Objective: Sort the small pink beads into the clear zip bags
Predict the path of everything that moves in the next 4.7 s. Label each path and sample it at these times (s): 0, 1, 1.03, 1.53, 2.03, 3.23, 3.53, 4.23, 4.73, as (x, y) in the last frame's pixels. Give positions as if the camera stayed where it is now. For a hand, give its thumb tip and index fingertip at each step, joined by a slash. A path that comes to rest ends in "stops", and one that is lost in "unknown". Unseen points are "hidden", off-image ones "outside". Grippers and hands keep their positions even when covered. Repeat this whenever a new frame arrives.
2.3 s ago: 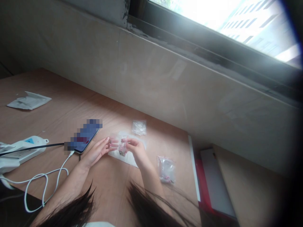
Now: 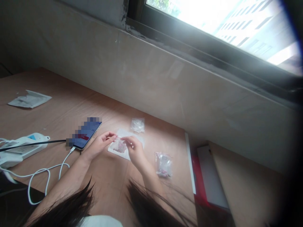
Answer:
clear zip bag: (119, 145) (125, 150) (125, 150) (124, 150) (136, 154) (165, 164) stops
clear zip bag: hidden hidden hidden hidden hidden (138, 124) (138, 124) (123, 148) (120, 151)
left hand: (115, 137)/(116, 136) (124, 143)/(124, 146) (125, 144)/(125, 146) (125, 144)/(125, 146) (120, 139)/(121, 139) (110, 147)/(111, 149) (110, 147)/(111, 150) (115, 149)/(115, 150) (119, 152)/(114, 155)
right hand: (128, 142)/(122, 139) (133, 144)/(131, 147) (133, 144)/(132, 146) (130, 144)/(130, 146) (139, 152)/(139, 153) (140, 131)/(137, 132) (138, 131)/(135, 133) (134, 145)/(134, 145) (118, 149)/(118, 152)

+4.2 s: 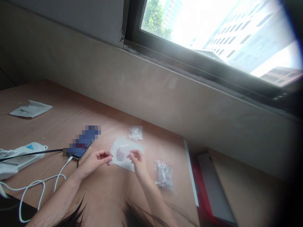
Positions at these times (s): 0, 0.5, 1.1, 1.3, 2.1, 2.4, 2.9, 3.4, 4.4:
clear zip bag: (121, 157) (118, 159) (114, 155) (112, 155) (111, 153) (108, 156) (109, 157) stops
left hand: (113, 158)/(112, 159) (117, 161)/(111, 164) (110, 152)/(107, 155) (108, 152)/(116, 144) (114, 160)/(116, 146) (111, 162)/(113, 149) (111, 163)/(114, 151) (115, 163)/(117, 153) (114, 162)/(117, 152)
right hand: (132, 154)/(131, 153) (116, 158)/(116, 161) (120, 157)/(121, 162) (120, 158)/(120, 161) (122, 154)/(122, 156) (123, 162)/(121, 159) (125, 161)/(124, 163) (124, 156)/(124, 156) (123, 155)/(121, 154)

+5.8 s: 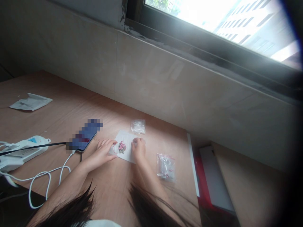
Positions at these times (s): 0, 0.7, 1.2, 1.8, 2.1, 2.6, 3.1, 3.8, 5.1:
clear zip bag: (113, 149) (112, 149) (112, 149) (114, 149) (116, 148) (118, 148) (121, 148) (123, 153) (163, 164)
left hand: (116, 154)/(117, 145) (116, 154)/(117, 144) (115, 153)/(116, 144) (117, 155)/(118, 144) (118, 151)/(120, 141) (115, 149)/(115, 148) (117, 151)/(118, 151) (121, 148)/(122, 151) (116, 143)/(117, 145)
right hand: (135, 143)/(133, 142) (127, 148)/(126, 149) (126, 149)/(125, 149) (123, 150)/(122, 150) (118, 150)/(117, 151) (128, 143)/(127, 141) (131, 144)/(131, 146) (127, 149)/(125, 151) (161, 162)/(160, 161)

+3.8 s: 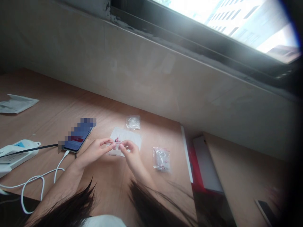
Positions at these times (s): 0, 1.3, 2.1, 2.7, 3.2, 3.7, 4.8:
clear zip bag: (118, 149) (157, 155) (161, 159) (161, 145) stops
clear zip bag: hidden hidden hidden hidden (133, 121) (126, 134) (124, 149)
stack of bead-filled zip bags: (162, 161) (162, 161) (162, 162) (162, 147) stops
left hand: (116, 144)/(117, 147) (110, 141)/(112, 142) (106, 145)/(106, 146) (106, 146)/(107, 147) (105, 146)/(106, 148) (114, 136)/(116, 134) (125, 145)/(124, 148)
right hand: (122, 145)/(121, 147) (156, 155)/(156, 154) (162, 171)/(168, 159) (160, 156)/(162, 145) (134, 128)/(130, 127) (138, 131)/(135, 133) (126, 144)/(124, 146)

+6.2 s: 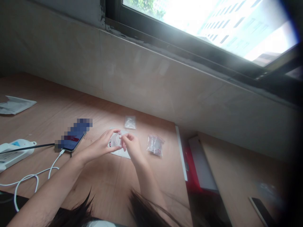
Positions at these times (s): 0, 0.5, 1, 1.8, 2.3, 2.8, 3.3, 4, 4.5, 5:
clear zip bag: (116, 140) (108, 138) (107, 139) stops
left hand: (119, 147)/(121, 132) (110, 142)/(113, 132) (109, 144)/(112, 135) stops
right hand: (123, 137)/(122, 139) (120, 143)/(118, 139) (119, 141)/(117, 142) (117, 144)/(116, 144) (117, 139)/(117, 138) (118, 141)/(117, 141) (116, 138)/(115, 137) (115, 137)/(115, 138) (115, 148)/(113, 148) (115, 139)/(114, 138)

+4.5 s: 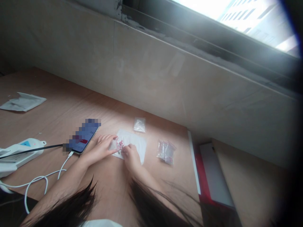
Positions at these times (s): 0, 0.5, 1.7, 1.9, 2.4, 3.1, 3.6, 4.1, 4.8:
clear zip bag: (114, 144) (115, 145) (120, 147) (121, 147) (124, 147) (125, 151) (129, 154) (170, 153) (169, 153)
left hand: (117, 149)/(118, 138) (118, 150)/(119, 139) (119, 143)/(119, 137) (118, 141)/(119, 141) (120, 142)/(120, 144) (125, 143)/(126, 146) (124, 141)/(125, 142) (114, 148)/(113, 152) (113, 148)/(114, 154)
right hand: (124, 154)/(122, 153) (125, 144)/(124, 143) (127, 144)/(124, 143) (129, 144)/(128, 140) (132, 144)/(132, 146) (129, 142)/(128, 145) (134, 152)/(133, 154) (178, 156)/(180, 156) (143, 131)/(140, 132)

